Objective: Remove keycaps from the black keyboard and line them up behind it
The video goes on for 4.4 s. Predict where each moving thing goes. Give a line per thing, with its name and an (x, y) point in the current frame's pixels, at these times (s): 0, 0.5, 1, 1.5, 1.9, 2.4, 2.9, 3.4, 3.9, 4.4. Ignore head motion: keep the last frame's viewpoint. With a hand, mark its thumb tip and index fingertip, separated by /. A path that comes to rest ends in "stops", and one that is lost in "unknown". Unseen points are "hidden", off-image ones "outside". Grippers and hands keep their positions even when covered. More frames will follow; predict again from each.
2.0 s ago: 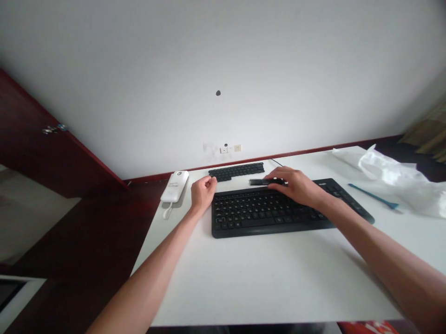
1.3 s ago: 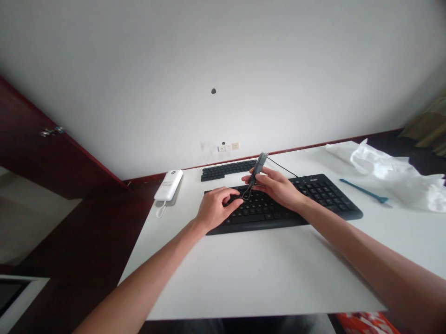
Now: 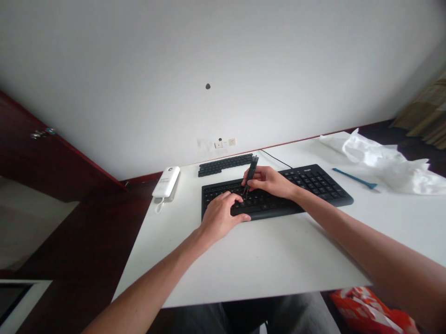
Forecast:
black keycap puller: (252, 172) (248, 174) (249, 182) (258, 177) (259, 169) (258, 171) (255, 174) (259, 178) (264, 177) (262, 168)
left hand: (250, 218)/(242, 204) (247, 217)/(246, 208) (248, 219)/(245, 206) (248, 220)/(246, 205) (251, 218)/(246, 197) (255, 222)/(250, 201) (254, 223)/(251, 203) (254, 222)/(252, 204) (253, 221)/(252, 204) (258, 222)/(255, 199)
right hand: (246, 185)/(245, 180) (244, 189)/(240, 193) (249, 201)/(242, 201) (249, 197)/(245, 192) (252, 187)/(250, 186) (251, 192)/(249, 189) (251, 197)/(247, 197) (254, 197)/(249, 198) (256, 196)/(251, 196) (257, 188)/(254, 187)

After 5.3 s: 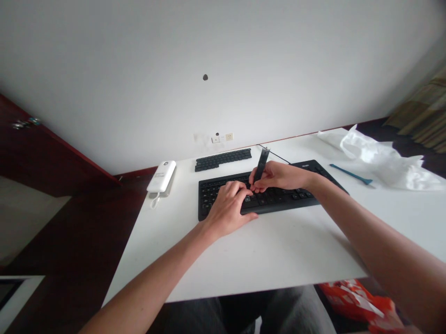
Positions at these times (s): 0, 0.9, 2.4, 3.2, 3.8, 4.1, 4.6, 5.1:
black keycap puller: (261, 165) (267, 171) (260, 175) (267, 162) stops
left hand: (256, 216)/(254, 196) (256, 216)/(257, 198) (253, 216)/(254, 199) (254, 215)/(255, 196) (260, 216)/(258, 192) (260, 214)/(257, 193) (267, 213)/(262, 195) (265, 211)/(266, 209)
right hand: (255, 189)/(251, 187) (261, 193)/(255, 192) (255, 194)/(252, 195) (259, 184)/(255, 183) (260, 185)/(258, 185) (262, 185)/(258, 185) (263, 184)/(259, 184) (263, 188)/(258, 186)

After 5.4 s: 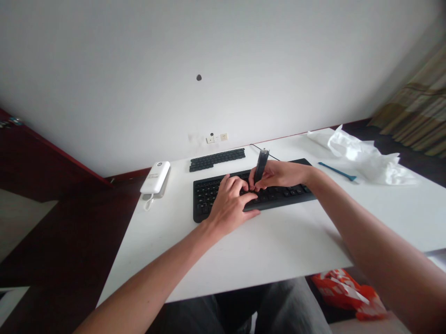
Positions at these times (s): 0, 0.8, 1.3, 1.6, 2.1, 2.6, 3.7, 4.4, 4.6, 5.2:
black keycap puller: (261, 166) (269, 166) (267, 159) (268, 160) (268, 161) (269, 163) (274, 160) (278, 161) (278, 160) (276, 167)
left hand: (258, 212)/(258, 197) (257, 212)/(257, 194) (263, 213)/(258, 189) (262, 213)/(259, 191) (262, 213)/(259, 190) (262, 213)/(259, 194) (261, 212)/(262, 192) (271, 209)/(267, 191) stops
right hand: (256, 190)/(253, 190) (263, 188)/(257, 188) (261, 181)/(258, 180) (261, 183)/(259, 182) (263, 181)/(258, 181) (263, 186)/(259, 185) (267, 182)/(260, 181) (269, 182)/(265, 181) (269, 183)/(265, 182) (270, 191)/(266, 190)

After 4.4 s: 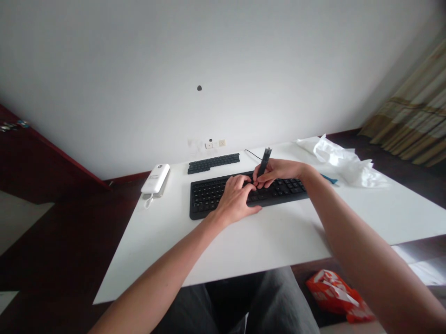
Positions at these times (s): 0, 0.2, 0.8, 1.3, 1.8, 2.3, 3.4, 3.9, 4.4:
black keycap puller: (264, 163) (264, 163) (262, 168) (268, 168) (268, 149) (273, 170) (251, 162) stops
left hand: (260, 208)/(257, 192) (261, 207)/(257, 191) (257, 208)/(255, 191) (257, 206)/(259, 193) (256, 199)/(252, 185) (181, 165)/(181, 175) (186, 166)/(186, 176) stops
right hand: (258, 183)/(255, 182) (258, 184)/(255, 183) (258, 190)/(255, 190) (264, 189)/(259, 189) (261, 163)/(265, 168) (279, 175)/(284, 171) (219, 170)/(218, 170) (217, 171)/(218, 172) (218, 172)/(222, 174)

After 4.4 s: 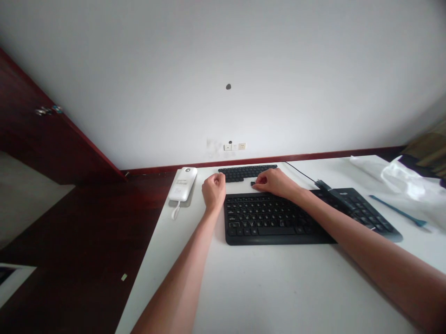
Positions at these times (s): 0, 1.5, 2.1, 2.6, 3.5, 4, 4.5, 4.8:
left hand: (221, 175)/(219, 187) (222, 175)/(220, 187) (222, 174)/(220, 187) (222, 175)/(219, 188) (223, 175)/(220, 188) (226, 177)/(230, 186) (230, 178)/(234, 186) (230, 178)/(233, 186)
right hand: (255, 185)/(258, 188) (253, 185)/(247, 183) (254, 182)/(249, 182) (254, 183)/(249, 184) (253, 180)/(249, 184) (255, 181)/(250, 183) (288, 226)/(286, 217) (283, 225)/(281, 223)

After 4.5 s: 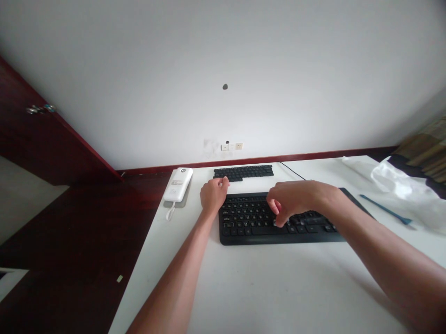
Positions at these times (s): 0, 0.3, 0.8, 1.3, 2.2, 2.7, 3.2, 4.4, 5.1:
black keycap: hidden (272, 222) (261, 185) (256, 188) (255, 186) (253, 184) (248, 182) (244, 180) (244, 179)
right hand: (280, 225)/(279, 217) (276, 225)/(274, 222) (268, 184)/(264, 187) (261, 189)/(260, 186) (258, 186)/(253, 184) (256, 186)/(258, 188) (252, 182)/(252, 184) (252, 183)/(244, 183) (251, 187)/(241, 184)

